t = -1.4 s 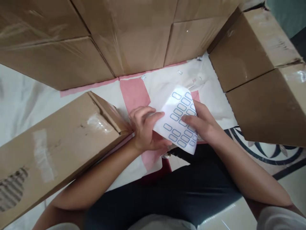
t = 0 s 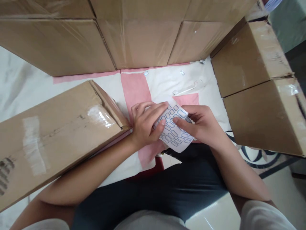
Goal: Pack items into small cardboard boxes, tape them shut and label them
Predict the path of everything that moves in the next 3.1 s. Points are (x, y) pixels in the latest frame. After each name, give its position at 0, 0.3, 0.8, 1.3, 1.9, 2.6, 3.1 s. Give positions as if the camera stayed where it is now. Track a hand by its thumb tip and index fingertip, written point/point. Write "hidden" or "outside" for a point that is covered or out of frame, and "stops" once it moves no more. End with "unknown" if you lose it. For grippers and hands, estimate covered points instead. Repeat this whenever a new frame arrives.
sheet of blue-bordered labels: (174, 125) (172, 113) (167, 111) (165, 108) (189, 76) (192, 82) (192, 82)
small blue-bordered label sticker: hidden hidden hidden (165, 114) (163, 116) (154, 108) (131, 106)
left hand: (166, 121)/(169, 106) (171, 121)/(164, 111) (168, 119)/(162, 117) (166, 118)/(161, 121) (164, 118)/(162, 119) (156, 111)/(155, 103) (55, 154)/(67, 116)
right hand: (172, 121)/(178, 126) (173, 121)/(177, 126) (175, 121)/(169, 124) (177, 117)/(170, 119) (194, 75)/(195, 74) (167, 99)/(168, 100) (141, 107)/(141, 112)

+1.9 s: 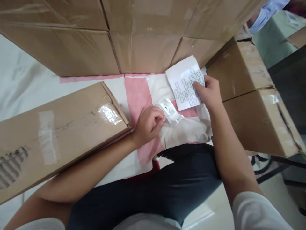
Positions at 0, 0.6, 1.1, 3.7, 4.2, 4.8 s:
long taped cardboard box: (60, 137) (60, 137) (60, 137) outside outside outside
small blue-bordered label sticker: (164, 118) (155, 109) (136, 106) hidden hidden hidden
left hand: (164, 120)/(163, 120) (157, 112)/(156, 105) (71, 143)/(85, 110) (78, 169)/(78, 161) (72, 178)/(76, 171) (79, 176)/(81, 171)
right hand: (192, 82)/(192, 82) (167, 102)/(168, 103) (144, 108)/(144, 112) outside (287, 219)/outside (252, 213)/outside

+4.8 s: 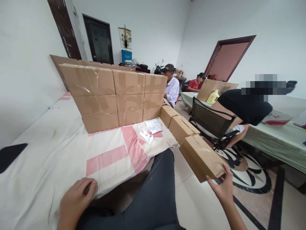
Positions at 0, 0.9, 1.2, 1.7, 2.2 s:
long taped cardboard box: (202, 157) (186, 136) (182, 129) (173, 122) (173, 121)

